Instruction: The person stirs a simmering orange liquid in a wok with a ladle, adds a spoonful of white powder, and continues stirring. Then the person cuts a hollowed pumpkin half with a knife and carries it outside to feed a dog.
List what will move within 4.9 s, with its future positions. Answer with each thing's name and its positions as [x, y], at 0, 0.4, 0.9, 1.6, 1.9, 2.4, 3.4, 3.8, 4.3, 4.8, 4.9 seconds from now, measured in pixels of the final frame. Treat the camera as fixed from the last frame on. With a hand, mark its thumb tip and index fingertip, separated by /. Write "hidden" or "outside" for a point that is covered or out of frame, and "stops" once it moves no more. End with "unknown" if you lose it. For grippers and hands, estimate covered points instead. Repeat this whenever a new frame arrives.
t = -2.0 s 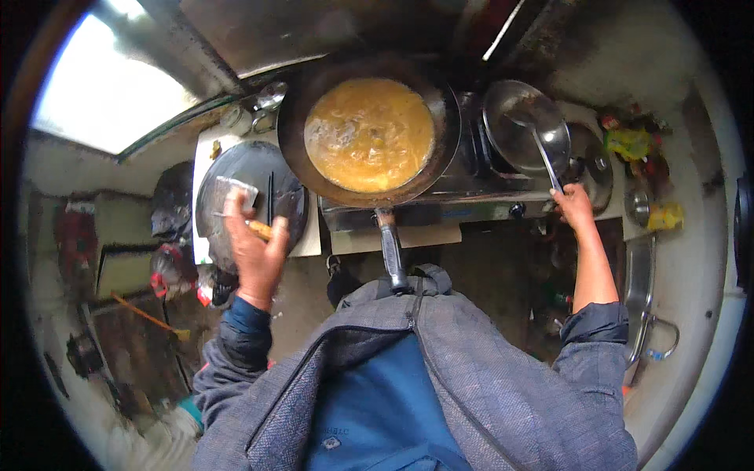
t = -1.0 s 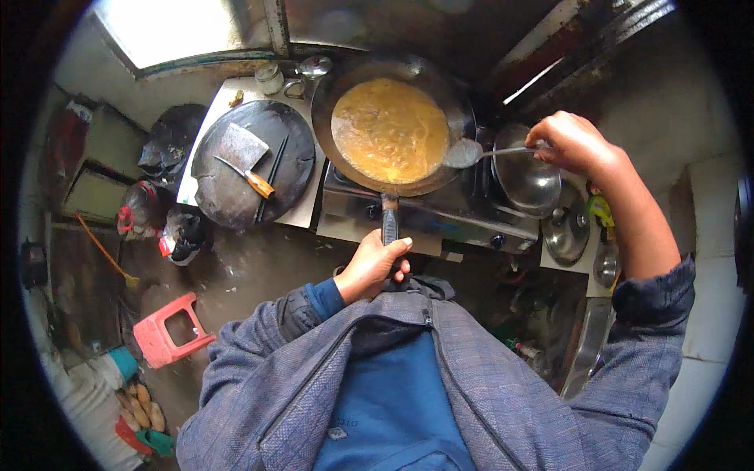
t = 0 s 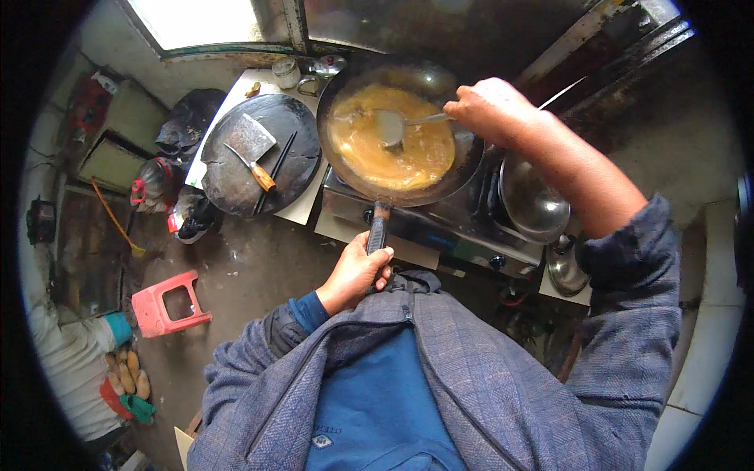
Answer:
long-handled metal spatula: [418, 121] [472, 168] [409, 147] [467, 132] [484, 157] [420, 135] [449, 175] [372, 137] [407, 110] [487, 151] [476, 146]
right hand: [477, 122]/[467, 115] [514, 147]/[513, 146] [439, 154]/[440, 157] [509, 113]/[504, 111] [514, 130]/[517, 131] [460, 148]/[454, 147] [495, 162]/[481, 159] [417, 146]/[410, 142] [436, 107]/[438, 105] [525, 131]/[521, 131] [511, 132]/[507, 131]

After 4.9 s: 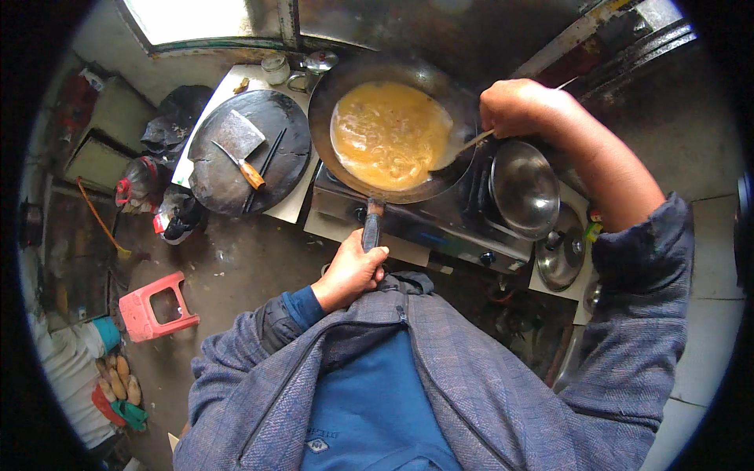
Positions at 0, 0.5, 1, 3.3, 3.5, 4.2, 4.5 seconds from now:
long-handled metal spatula: [469, 144] [407, 120] [449, 122] [388, 133] [409, 115] [483, 145] [443, 131]
right hand: [504, 130]/[500, 129] [453, 134]/[442, 127] [497, 109]/[493, 109] [427, 144]/[428, 146] [443, 129]/[442, 130] [522, 129]/[519, 129] [475, 126]/[471, 126]

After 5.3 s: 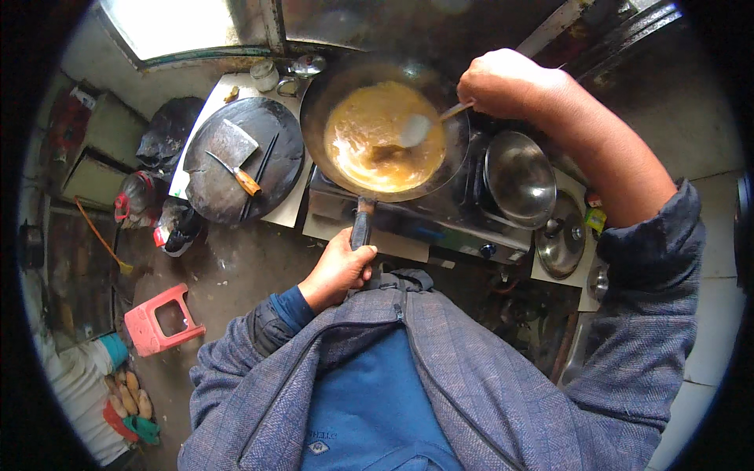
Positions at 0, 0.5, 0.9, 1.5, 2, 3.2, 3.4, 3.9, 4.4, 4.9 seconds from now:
long-handled metal spatula: [442, 117] [434, 142] [398, 119] [449, 145] [371, 145] [456, 144] [428, 136] [387, 114] [465, 151] [410, 133]
right hand: [483, 101]/[485, 102] [463, 134]/[463, 135] [445, 131]/[443, 133] [483, 118]/[484, 120] [415, 142]/[409, 142] [497, 129]/[487, 127] [467, 133]/[457, 132] [442, 117]/[429, 111] [503, 125]/[502, 126] [446, 132]/[444, 135]

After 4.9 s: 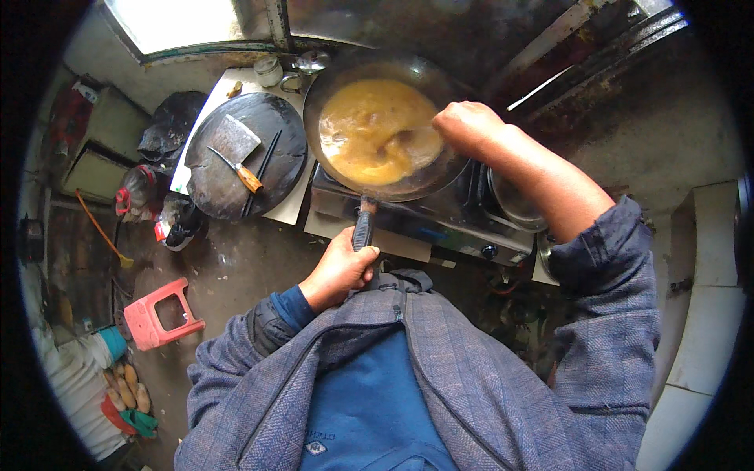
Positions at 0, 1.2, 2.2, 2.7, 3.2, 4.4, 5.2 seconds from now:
long-handled metal spatula: [415, 132] [416, 159] [475, 107] [441, 110] [426, 109] [418, 111] [462, 116]
left hand: [378, 249]/[373, 242] [378, 249]/[371, 244] [379, 250]/[373, 243] [378, 251]/[372, 243] [372, 249]/[366, 236] [350, 247]/[344, 225] [318, 281]/[305, 275]
right hand: [451, 132]/[449, 135] [454, 143]/[454, 145] [511, 89]/[506, 87] [477, 113]/[467, 110] [476, 100]/[472, 100] [461, 113]/[455, 111] [524, 147]/[511, 127]

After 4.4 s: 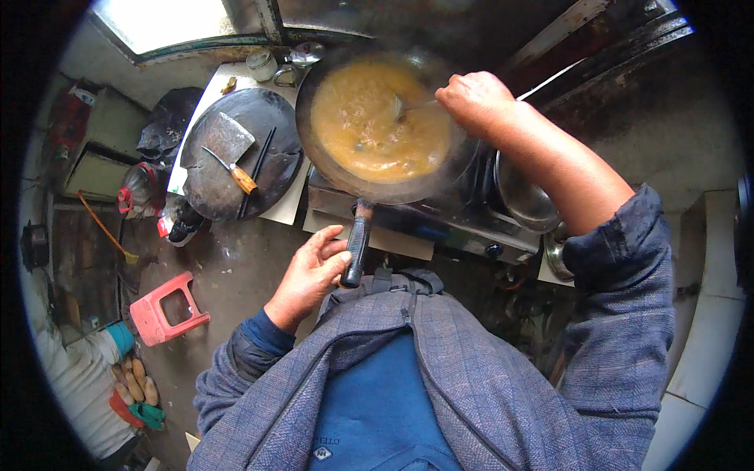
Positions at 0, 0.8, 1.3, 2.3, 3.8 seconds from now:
long-handled metal spatula: [418, 106] [465, 112] [468, 108] [431, 129] [426, 121]
left hand: [345, 254]/[340, 228] [318, 280]/[305, 273] [321, 279]/[305, 271] [318, 281]/[302, 274] [316, 283]/[301, 276]
right hand: [465, 108]/[458, 106] [533, 147]/[519, 125] [526, 152]/[517, 132] [483, 164]/[474, 145] [485, 155]/[474, 137]

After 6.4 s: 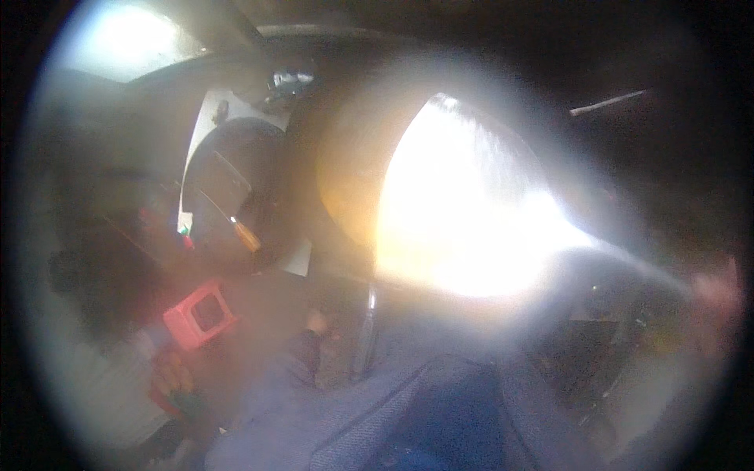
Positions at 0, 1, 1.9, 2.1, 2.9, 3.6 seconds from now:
long-handled metal spatula: hidden [567, 180] [504, 155] [467, 143] [522, 255] [416, 165]
dark wok with black handle: [371, 171] [371, 171] [394, 192] [394, 197] [400, 194] [400, 193]
left hand: [338, 314]/[328, 313] [313, 327]/[302, 316] [385, 340]/[379, 306] [382, 341]/[378, 311] [391, 333]/[387, 320] [390, 333]/[384, 326]

